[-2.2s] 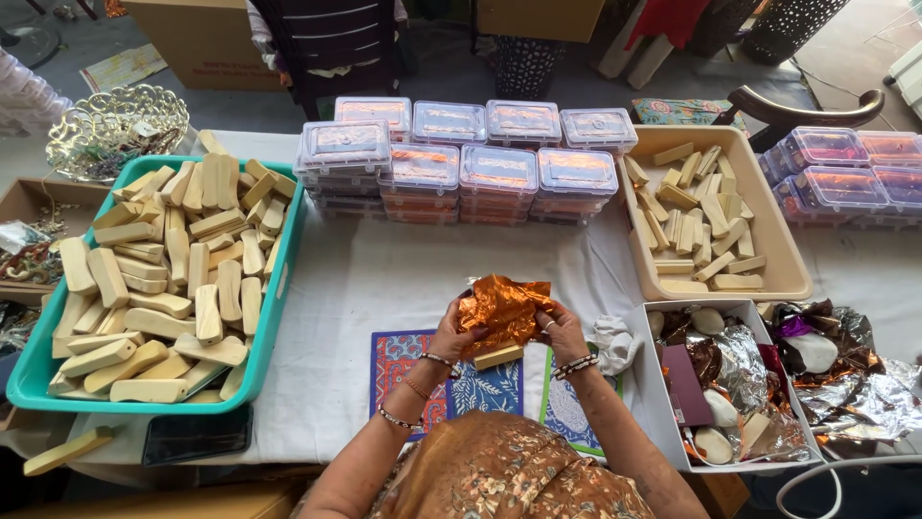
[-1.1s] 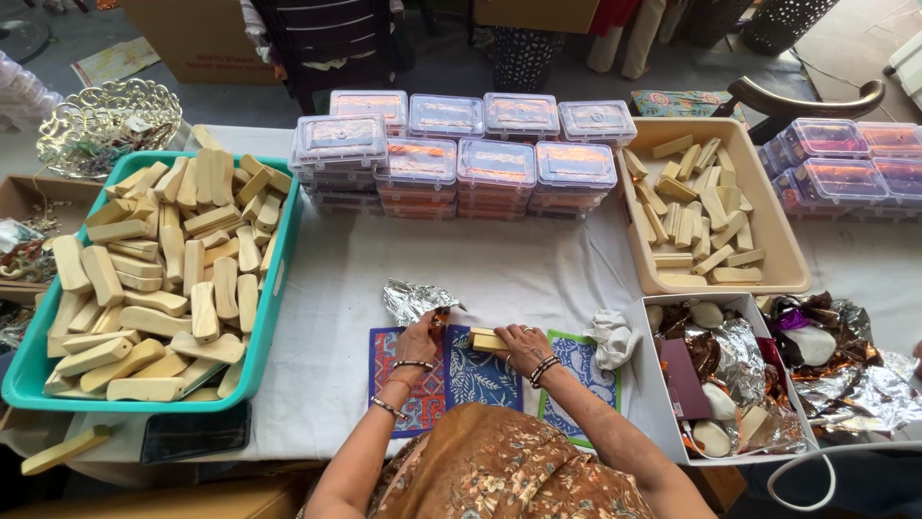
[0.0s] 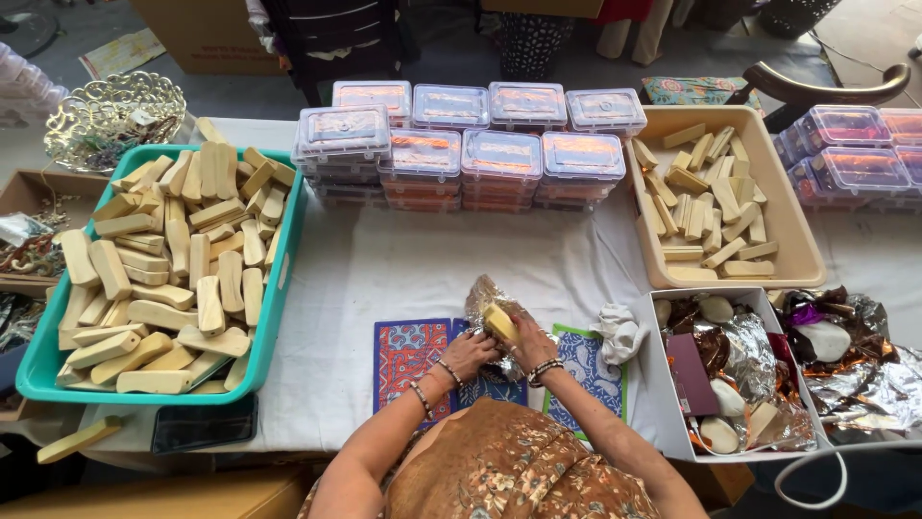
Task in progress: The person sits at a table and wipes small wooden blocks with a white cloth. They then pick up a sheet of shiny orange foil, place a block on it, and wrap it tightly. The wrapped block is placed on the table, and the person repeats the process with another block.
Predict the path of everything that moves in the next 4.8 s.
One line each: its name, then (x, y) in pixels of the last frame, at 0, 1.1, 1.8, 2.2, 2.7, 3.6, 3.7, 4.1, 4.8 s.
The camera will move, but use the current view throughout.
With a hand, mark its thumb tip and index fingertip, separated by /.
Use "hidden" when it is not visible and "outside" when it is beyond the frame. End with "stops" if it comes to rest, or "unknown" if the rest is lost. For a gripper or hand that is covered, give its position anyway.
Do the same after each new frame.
orange and silver foil sheet: (490, 320) (505, 312) (498, 314) (498, 310) (489, 295) (491, 307) stops
pair of wooden blocks: (501, 324) (524, 323) (537, 319) (540, 314) (510, 322) (488, 328) (489, 328) (537, 318) (489, 335)
left hand: (485, 359)/(499, 351) (476, 307)/(475, 279) (489, 364)/(490, 344) (491, 349)/(494, 346) (467, 333)/(472, 328) (487, 369)/(498, 356) (487, 370)/(499, 358) (502, 382)/(518, 360) (478, 370)/(488, 353)
right hand: (503, 339)/(512, 312) (521, 336)/(535, 316) (536, 323)/(535, 321) (536, 321)/(538, 315) (512, 339)/(522, 313) (500, 341)/(498, 313) (502, 342)/(499, 315) (535, 332)/(549, 311) (502, 351)/(498, 325)

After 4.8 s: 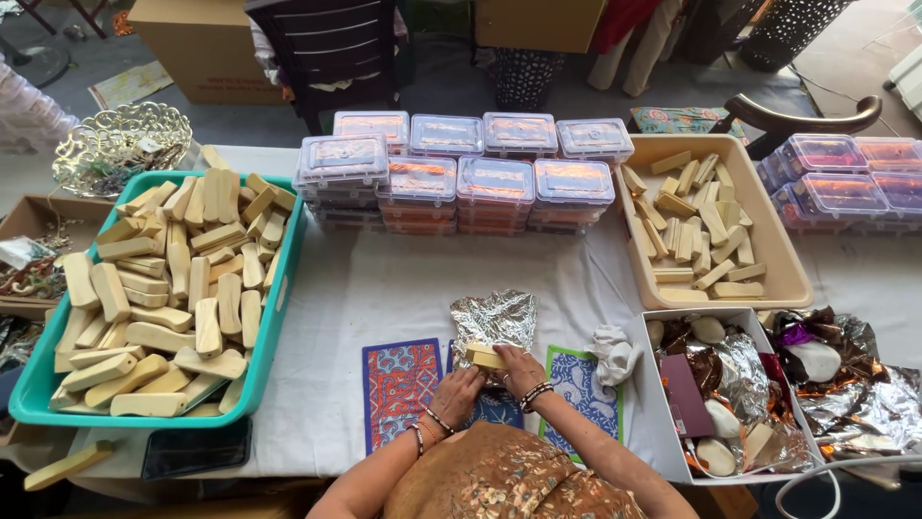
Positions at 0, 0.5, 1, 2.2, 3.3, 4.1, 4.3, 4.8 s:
orange and silver foil sheet: (493, 326) (493, 324) (493, 325) (495, 332) (492, 334) (498, 350) (494, 348) (491, 347)
left hand: (476, 391)/(485, 375) (474, 384)/(475, 378) (477, 370)/(481, 360) (479, 339)/(483, 332) (480, 356)/(490, 338) (483, 366)/(486, 348) (477, 361)/(483, 341) (477, 365)/(483, 335)
right hand: (500, 372)/(495, 346) (500, 371)/(491, 346) (497, 369)/(491, 346) (504, 354)/(510, 343) (501, 365)/(501, 339) (501, 363)/(496, 347) (502, 359)/(496, 343) (504, 347)/(500, 334)

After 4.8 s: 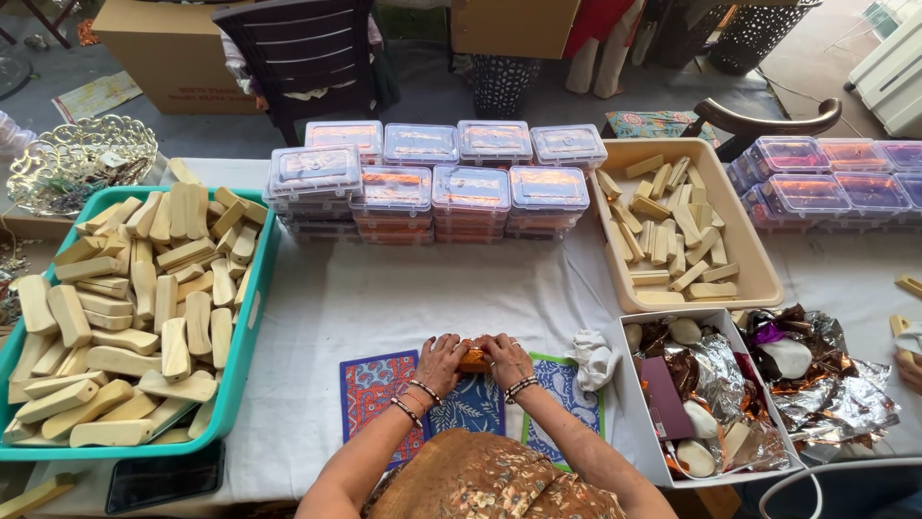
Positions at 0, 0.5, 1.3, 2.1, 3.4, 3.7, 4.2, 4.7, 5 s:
orange and silver foil sheet: (474, 356) (472, 357) (474, 366) (475, 368) (477, 358) (482, 339) (484, 324) stops
left hand: (460, 374)/(466, 344) (457, 372)/(466, 348) (460, 381)/(466, 354) (459, 375)/(466, 357) (466, 368)/(474, 345) (477, 356)/(445, 318) (484, 330)/(489, 322) (490, 330)/(480, 325) (485, 332)/(472, 329)
right hand: (487, 355)/(483, 343) (487, 376)/(481, 348) (491, 378)/(483, 355) (489, 379)/(489, 360) (490, 374)/(487, 343) (493, 363)/(496, 345) (505, 329)/(496, 322) (488, 350)/(502, 318) (493, 352)/(503, 320)

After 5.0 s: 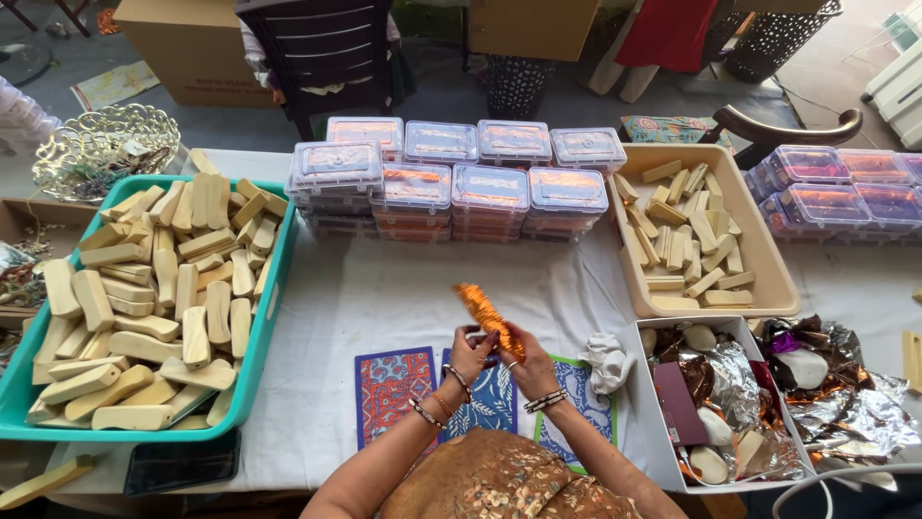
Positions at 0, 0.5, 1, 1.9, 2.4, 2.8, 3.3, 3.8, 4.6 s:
orange and silver foil sheet: (490, 320) (571, 286) (600, 265) (602, 263) (605, 273) stops
white cloth: (608, 362) (608, 362) (608, 362) (608, 362) (617, 367) (605, 363) (554, 366) (548, 358) (548, 358)
left hand: (494, 333)/(480, 330) (469, 388)/(460, 347) (461, 381)/(456, 351) (461, 382)/(458, 351) (459, 382)/(455, 352) (454, 381)/(452, 351) (455, 379)/(452, 349) (455, 373)/(448, 349) (463, 373)/(454, 353)
right hand: (501, 354)/(512, 322) (565, 312)/(587, 292) (590, 288)/(612, 275) (595, 289)/(612, 274) (572, 349)/(587, 328) (584, 339)/(581, 330) (522, 374)/(531, 348) (551, 316)/(559, 300) (650, 280)/(647, 268)

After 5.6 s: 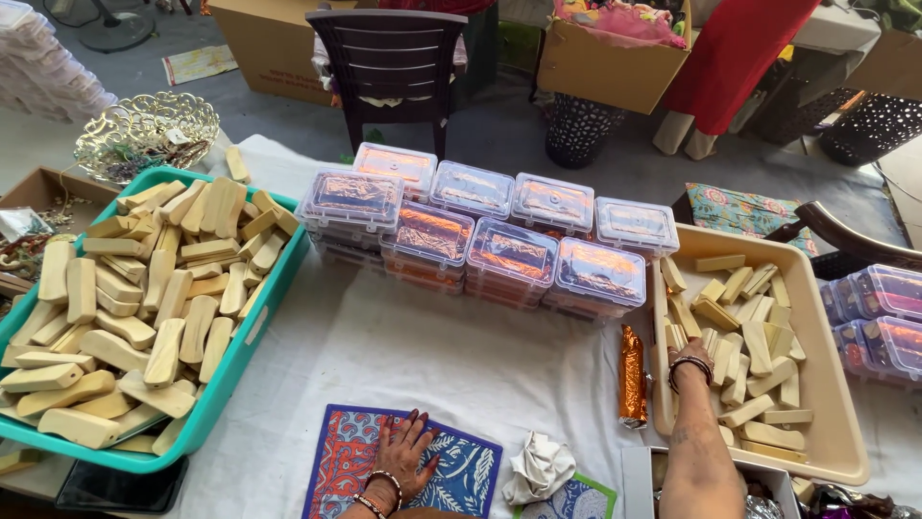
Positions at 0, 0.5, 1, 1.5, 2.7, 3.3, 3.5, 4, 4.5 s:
white cloth: (539, 467) (539, 467) (539, 467) (539, 467) (519, 503) (521, 500) (528, 487) (468, 494) (469, 502)
wooden block: hidden hidden hidden (701, 358) (470, 462) (473, 476) (474, 450) (479, 455) (478, 461)
wooden block: hidden hidden hidden (686, 370) outside stops
left hand: (437, 459)/(435, 430) (434, 459)/(432, 432) (434, 458)/(433, 431) (435, 459)/(434, 431) (453, 471)/(456, 441) (454, 471)/(461, 462) (461, 465)/(466, 444) (480, 442)/(488, 467) (477, 446)/(490, 449)
right hand: (668, 347)/(694, 339) (667, 369)/(701, 371) (668, 385)/(701, 386) (672, 359)/(702, 364) (508, 495)/(533, 468) (521, 501)/(521, 482) (526, 482)/(531, 466) (468, 459)/(470, 450) (471, 470)/(477, 456)

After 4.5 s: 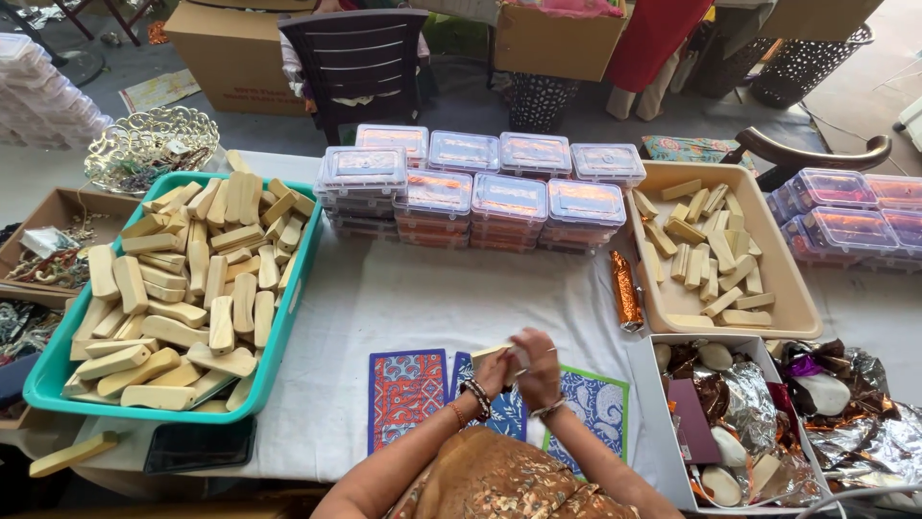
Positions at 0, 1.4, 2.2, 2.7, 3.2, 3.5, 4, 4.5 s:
white cloth: (520, 369) (529, 348) (545, 323) (521, 351) (550, 323) (507, 345) (515, 352) (519, 352)
wooden block: (511, 366) (511, 367) (521, 352) (494, 343) (499, 338) (503, 350) (497, 337) (504, 366)
left hand: (509, 352)/(519, 356) (513, 383)/(508, 349) (511, 355)/(521, 350) (505, 358)/(482, 318) (502, 346)/(493, 337) (507, 352)/(513, 352) (495, 331)/(502, 329) (501, 356)/(493, 342)
right hand: (516, 347)/(517, 339) (517, 336)/(521, 349) (550, 312)/(538, 320) (502, 358)/(502, 342) (537, 318)/(538, 320) (505, 337)/(503, 330) (517, 332)/(502, 341) (503, 356)/(508, 360)

